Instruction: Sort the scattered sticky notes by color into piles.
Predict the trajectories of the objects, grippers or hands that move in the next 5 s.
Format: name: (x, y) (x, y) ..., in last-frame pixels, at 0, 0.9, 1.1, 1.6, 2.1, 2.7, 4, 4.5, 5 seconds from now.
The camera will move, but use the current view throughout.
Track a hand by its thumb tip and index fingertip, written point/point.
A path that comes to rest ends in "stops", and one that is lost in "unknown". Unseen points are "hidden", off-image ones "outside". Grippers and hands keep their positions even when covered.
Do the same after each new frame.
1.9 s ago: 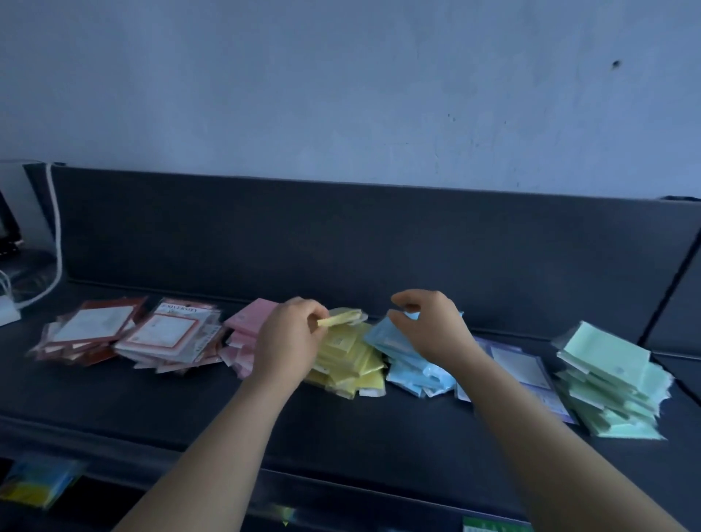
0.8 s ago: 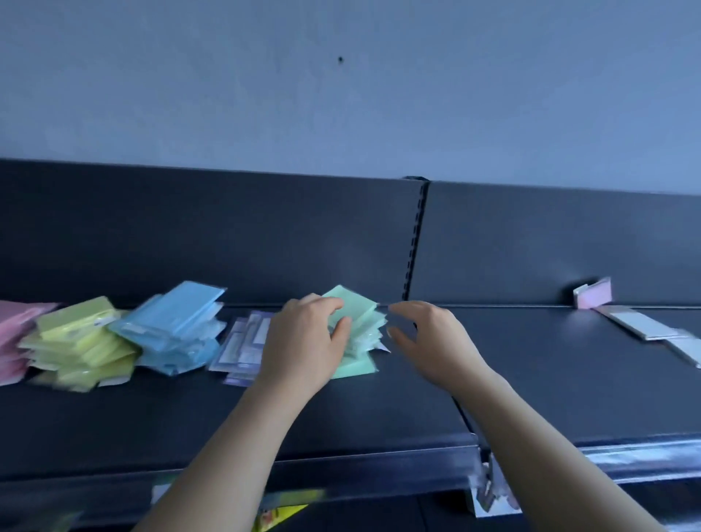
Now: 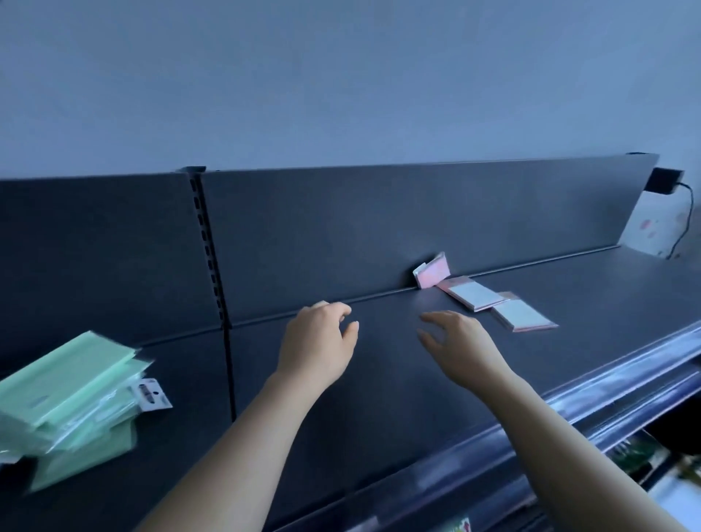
pink sticky note pack: (433, 271) (436, 272) (427, 247) (449, 294) (451, 299) (453, 293) outside hidden hidden
red sticky note pack: (471, 293) (473, 291) (473, 292) (467, 313) (469, 311) (469, 298) outside outside hidden
red sticky note pack: (521, 314) (521, 314) (521, 314) (516, 314) (516, 309) (509, 310) outside outside outside
left hand: (354, 315)/(349, 304) (420, 275)/(417, 278) (411, 255)/(410, 263) (455, 306)/(423, 296) (441, 321)/(429, 304) (451, 306)/(439, 299) outside unknown
right hand: (420, 329)/(421, 312) (472, 306)/(489, 304) (473, 307)/(493, 308) (498, 322)/(512, 316) (500, 324)/(519, 304) (485, 290)/(487, 289) (6, 381)/outside outside outside

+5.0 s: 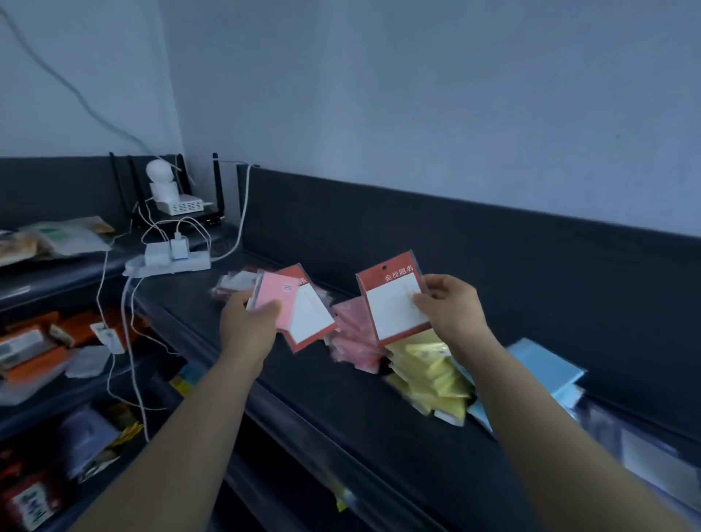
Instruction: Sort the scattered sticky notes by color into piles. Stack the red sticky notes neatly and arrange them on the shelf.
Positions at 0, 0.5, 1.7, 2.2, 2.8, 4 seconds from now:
pink sticky note pack: (275, 299) (245, 259) (221, 242) (333, 281) (361, 308) (353, 305)
red sticky note pack: (307, 310) (269, 273) hidden hidden hidden hidden
red sticky note pack: (394, 298) (339, 267) (248, 276) stops
left hand: (275, 303)/(270, 295) (243, 260)/(244, 255) (216, 235)/(220, 238) (328, 281)/(334, 279) (354, 302)/(355, 319) (243, 312)/(265, 266)
right hand: (419, 296)/(413, 285) (360, 267)/(358, 256) (275, 264)/(280, 267) (352, 281)/(365, 273) (374, 306)/(391, 295) (265, 318)/(302, 284)

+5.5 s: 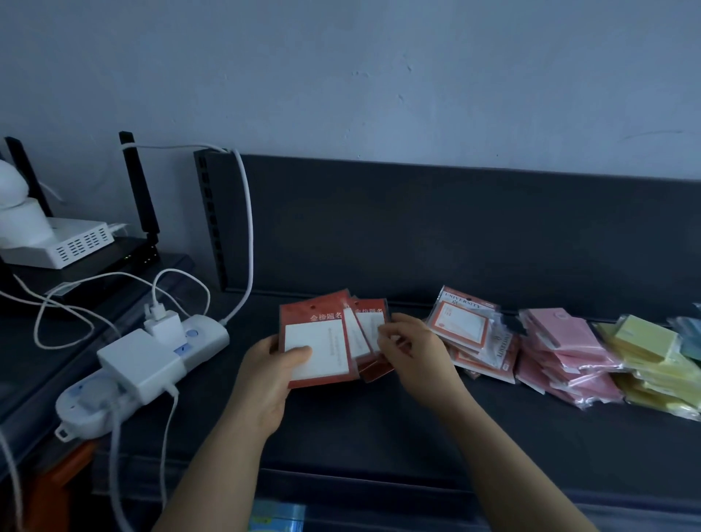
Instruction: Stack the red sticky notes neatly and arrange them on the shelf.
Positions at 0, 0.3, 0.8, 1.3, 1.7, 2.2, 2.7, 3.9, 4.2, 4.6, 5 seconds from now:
stack of red sticky note packs: (319, 340) (309, 337) (309, 352) (303, 352) (295, 351) (326, 363) (279, 355) (292, 351) (289, 351) (293, 348) (307, 352)
left hand: (310, 352)/(306, 332) (303, 348)/(306, 325) (298, 360)/(287, 340) (295, 352)/(289, 322) (284, 351)/(274, 317) (319, 357)/(292, 322) (271, 356)/(252, 321) (287, 353)/(252, 313) (286, 355)/(252, 315) (289, 350)/(256, 313) (303, 352)/(265, 312)
right hand: (379, 335)/(374, 330) (378, 338)/(373, 333) (368, 347)/(369, 331) (388, 340)/(393, 333) (396, 323)/(394, 326) (372, 321)/(367, 317) (336, 350)/(369, 302) (347, 345)/(383, 315) (362, 340)/(393, 292) (400, 315)/(410, 302) (369, 335)/(379, 318)

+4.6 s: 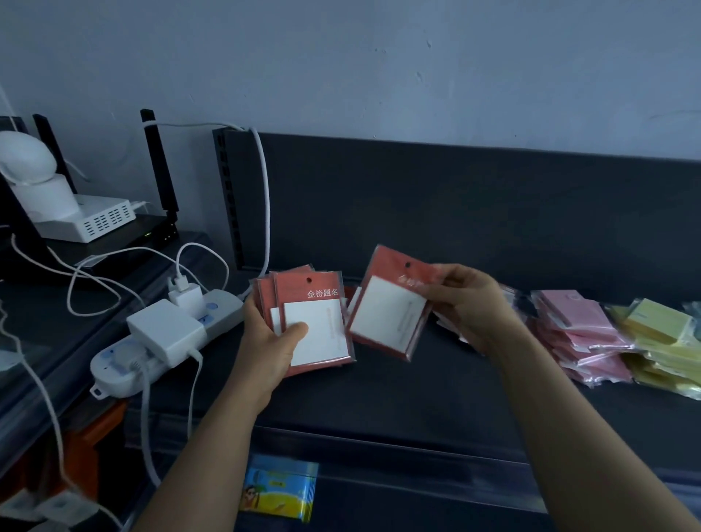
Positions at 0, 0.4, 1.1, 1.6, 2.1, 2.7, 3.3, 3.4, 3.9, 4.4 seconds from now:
stack of red sticky note packs: (309, 321) (323, 325) (316, 327) (316, 324) (309, 324) (299, 319) (333, 322) (339, 320) (376, 300) (376, 292)
left hand: (305, 323)/(273, 287) (319, 325)/(282, 287) (307, 327)/(281, 294) (311, 319)/(284, 282) (304, 323)/(272, 289) (294, 318)/(253, 283) (334, 313)/(292, 275) (345, 323)/(302, 278) (364, 322)/(337, 254) (367, 319)/(352, 268)
right hand: (414, 291)/(423, 279) (382, 313)/(392, 297) (385, 329)/(404, 292) (400, 299)/(398, 291) (364, 313)/(353, 301) (367, 340)/(395, 295) (360, 341)/(379, 302) (353, 335)/(375, 279) (376, 321)/(390, 272) (380, 325)/(393, 271)

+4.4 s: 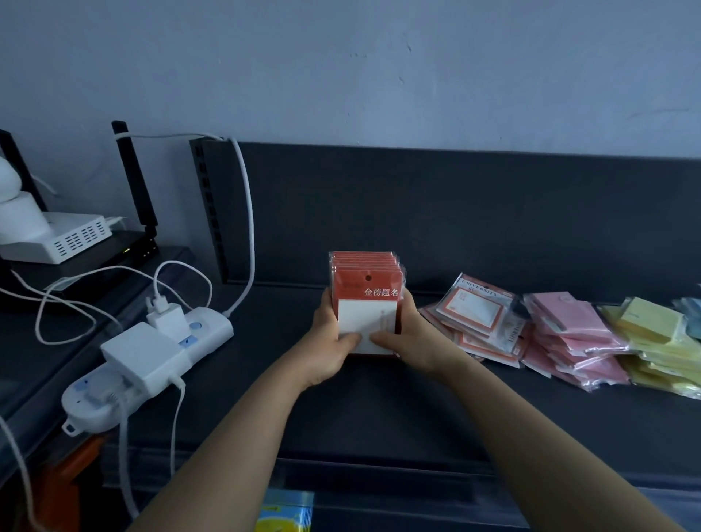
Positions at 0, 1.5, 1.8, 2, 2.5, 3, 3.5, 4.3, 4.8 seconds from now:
stack of red sticky note packs: (367, 304) (372, 277) stops
stack of red-and-white UNIVERSITY note packs: (479, 318) (479, 318) (506, 311) (498, 315) (469, 331) (475, 332) (422, 333) (431, 342) (446, 347)
left hand: (359, 332)/(341, 279) (408, 285)/(398, 260) (462, 299)/(441, 293) (455, 325)/(445, 317) (431, 344)/(421, 322) (430, 343)/(422, 316) (387, 340)/(378, 326) (387, 341)/(381, 324) (399, 326)/(392, 325)
right hand: (372, 338)/(383, 281) (469, 309)/(473, 284) (493, 334)/(483, 310) (494, 340)/(475, 315) (495, 338)/(492, 306) (477, 313)/(466, 292) (461, 361)/(472, 305) (468, 362)/(476, 320) (443, 382)/(431, 343)

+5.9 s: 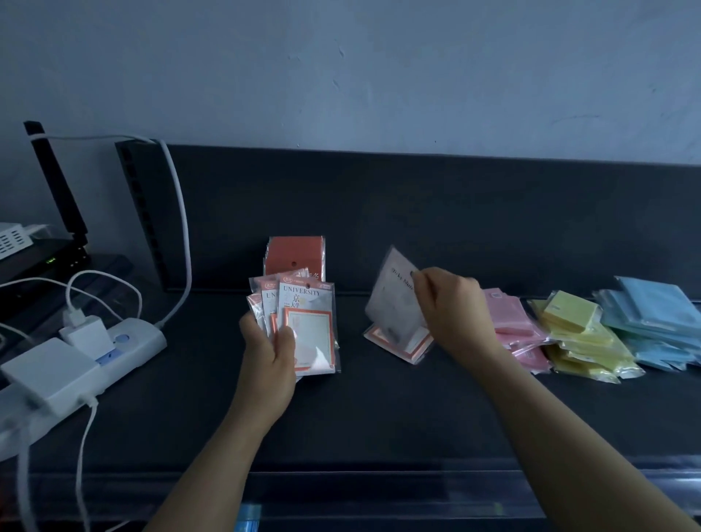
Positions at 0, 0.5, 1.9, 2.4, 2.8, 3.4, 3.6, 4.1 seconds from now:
stack of red-and-white UNIVERSITY note packs: (300, 326) (340, 321) (332, 341) (368, 332) (373, 326) (388, 284) (380, 278) (378, 282)
left hand: (286, 323)/(279, 312) (333, 332)/(322, 300) (322, 323)/(311, 316) (360, 343)/(344, 305) (373, 353)/(350, 299) (377, 306)/(361, 267) (369, 292)/(357, 264) (371, 304)/(358, 277)
right hand: (418, 273)/(429, 300) (372, 288)/(355, 293) (394, 316)/(378, 319) (385, 339)/(386, 309) (388, 360)/(391, 309) (399, 312)/(405, 272) (395, 304)/(394, 269) (388, 313)/(389, 281)

